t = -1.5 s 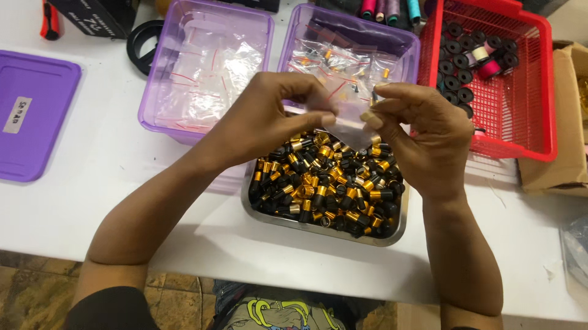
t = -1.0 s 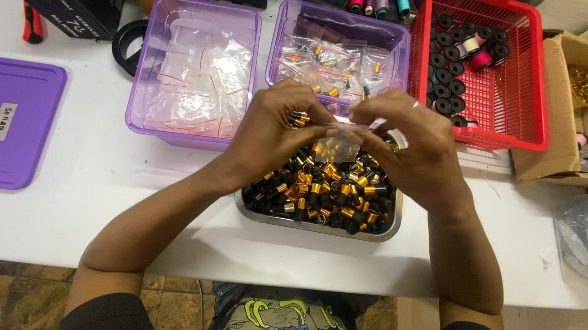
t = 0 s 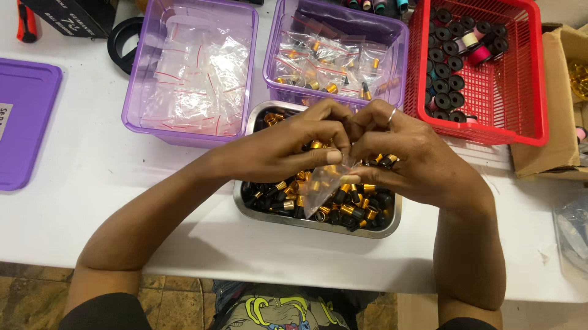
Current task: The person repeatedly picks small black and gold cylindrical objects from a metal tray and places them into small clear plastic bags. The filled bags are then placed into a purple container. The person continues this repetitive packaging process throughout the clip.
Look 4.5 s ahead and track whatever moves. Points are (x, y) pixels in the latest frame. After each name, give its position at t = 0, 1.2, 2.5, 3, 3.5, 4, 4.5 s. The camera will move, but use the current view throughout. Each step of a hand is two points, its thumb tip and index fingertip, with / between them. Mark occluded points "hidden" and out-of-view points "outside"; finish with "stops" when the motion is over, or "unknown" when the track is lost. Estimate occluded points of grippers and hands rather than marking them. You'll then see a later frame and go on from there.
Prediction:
small clear zip bag: (323, 186) (329, 145) (330, 134) (345, 125) stops
black and gold cylindrical cap: hidden (363, 130) hidden (328, 142) (332, 138) (332, 141) (338, 140)
left hand: (342, 156)/(344, 161) (343, 164)/(352, 129) (352, 159)/(357, 101) (343, 132)/(344, 102) (341, 127)/(338, 102) (342, 124)/(337, 103) (337, 114)/(335, 109)
right hand: (349, 181)/(347, 163) (377, 160)/(362, 153) (340, 153)/(349, 143) (357, 141)/(368, 107) (359, 122)/(367, 128) (356, 124)/(363, 131) (359, 117)/(363, 127)

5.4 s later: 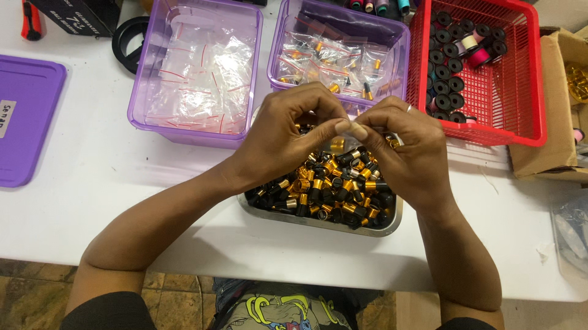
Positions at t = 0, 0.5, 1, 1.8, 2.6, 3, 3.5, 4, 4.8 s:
small clear zip bag: (344, 139) (345, 126) (370, 20) (321, 45) stops
black and gold cylindrical cap: (337, 144) (336, 135) (366, 33) (322, 60) stops
small clear zip bag: hidden hidden hidden hidden hidden (237, 68) (337, 87) (339, 121) (335, 120)
left hand: (350, 127)/(344, 126) (344, 115)/(339, 115) (253, 48)/(256, 5) (201, 98)/(207, 81) (233, 75)/(229, 38) (231, 68)/(230, 63) (315, 87)/(306, 78) (341, 121)/(332, 113) (338, 113)/(345, 92)
right hand: (349, 128)/(353, 129) (365, 124)/(362, 112) outside (342, 41)/(357, 18) (355, 88)/(362, 78) (359, 95)/(364, 78) (329, 113)/(356, 96) (332, 126)/(359, 104) (341, 117)/(347, 116)

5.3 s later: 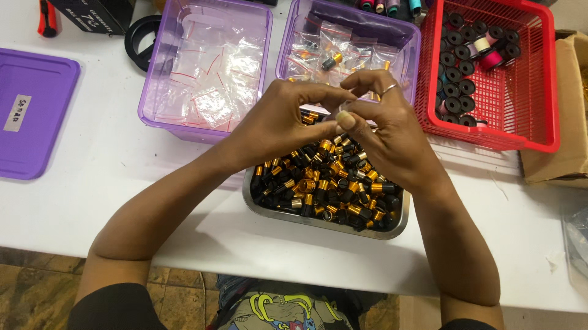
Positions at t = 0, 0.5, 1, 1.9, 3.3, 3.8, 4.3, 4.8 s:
small clear zip bag: (338, 115) (323, 85) (321, 96) (330, 121) (340, 116) stops
black and gold cylindrical cap: hidden hidden hidden (354, 113) (340, 125) stops
left hand: (347, 130)/(356, 99) (328, 104)/(334, 47) (327, 125)/(334, 64) (346, 147)/(356, 101) (347, 113)/(346, 107) (349, 113)/(351, 106) (346, 103)/(343, 107) (344, 104)/(340, 111)
right hand: (343, 117)/(332, 124) (318, 119)/(322, 124) (313, 110)/(309, 93) (351, 120)/(368, 107) (356, 107)/(360, 114) (351, 108)/(356, 115) stops

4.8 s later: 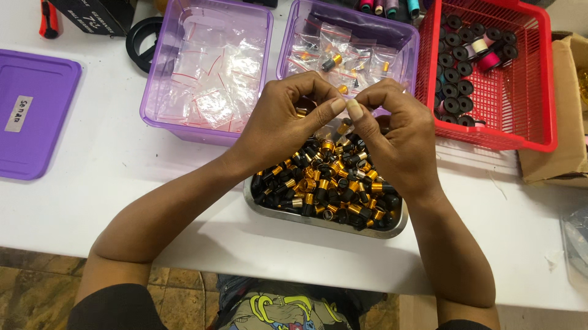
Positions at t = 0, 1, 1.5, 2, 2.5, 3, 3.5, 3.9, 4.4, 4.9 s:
small clear zip bag: (340, 119) (335, 109) (387, 44) (368, 79) hidden hidden hidden hidden hidden hidden
black and gold cylindrical cap: (344, 126) (335, 118) (383, 57) (369, 90) hidden hidden hidden hidden hidden hidden
small clear zip bag: hidden hidden hidden hidden hidden (242, 76) (256, 58) (333, 141) (339, 144) (334, 147)
left hand: (345, 104)/(340, 110) (336, 90)/(328, 98) (298, 61)/(304, 51) (223, 73)/(222, 66) (238, 92)/(241, 61) (243, 82)/(238, 76) (271, 61)/(266, 54) (335, 122)/(324, 115) (338, 122)/(333, 111) (347, 125)/(338, 112)
right hand: (351, 104)/(353, 111) (345, 107)/(351, 91) (395, 31)/(399, 33) (368, 72)/(371, 68) (367, 64)/(373, 69) (371, 72)/(376, 78) (367, 82)/(371, 73) (337, 130)/(341, 110) (349, 128)/(347, 112) (346, 140)/(353, 125)

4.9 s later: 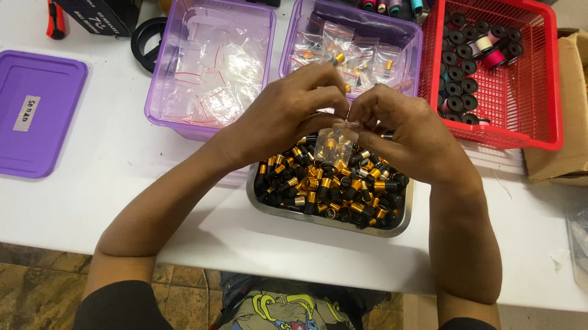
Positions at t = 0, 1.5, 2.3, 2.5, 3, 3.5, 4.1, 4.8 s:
small clear zip bag: (335, 145) (339, 129) (343, 130) (339, 132) (335, 130) (321, 129) (336, 137) (339, 154)
left hand: (348, 123)/(339, 110) (348, 108)/(341, 101) (349, 114)/(344, 99) (348, 110)/(340, 103) (344, 106)/(339, 103) (340, 114)/(335, 116) (336, 110)/(340, 128) (350, 126)/(337, 127)
right hand: (348, 138)/(355, 123) (335, 127)/(349, 74) (346, 125)/(357, 82) (340, 138)/(348, 91) (353, 117)/(346, 94) (336, 122)/(342, 112) (348, 130)/(357, 121) (349, 145)/(352, 124)

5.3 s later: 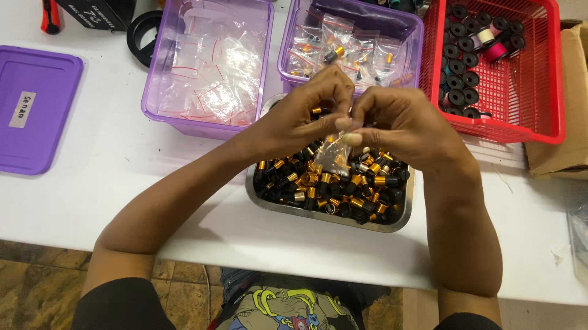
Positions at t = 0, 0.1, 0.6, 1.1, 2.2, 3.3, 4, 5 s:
small clear zip bag: (335, 149) (337, 144) (332, 97) (328, 100) (317, 94) (329, 113) (349, 110) (346, 113)
black and gold cylindrical cap: hidden hidden hidden hidden hidden (345, 111) (344, 118) (349, 121)
left hand: (352, 120)/(341, 118) (349, 110)/(342, 105) (322, 120)/(347, 72) (337, 114)/(343, 86) (321, 116)/(329, 77) (347, 134)/(351, 97) (348, 111)/(351, 93) (351, 99)/(349, 96)
right hand: (348, 140)/(355, 130) (344, 135)/(357, 125) (333, 102)/(350, 103) (326, 106)/(325, 101) (315, 104)/(310, 101) (349, 109)/(358, 105) (359, 111)/(357, 103) (360, 98)/(359, 103)

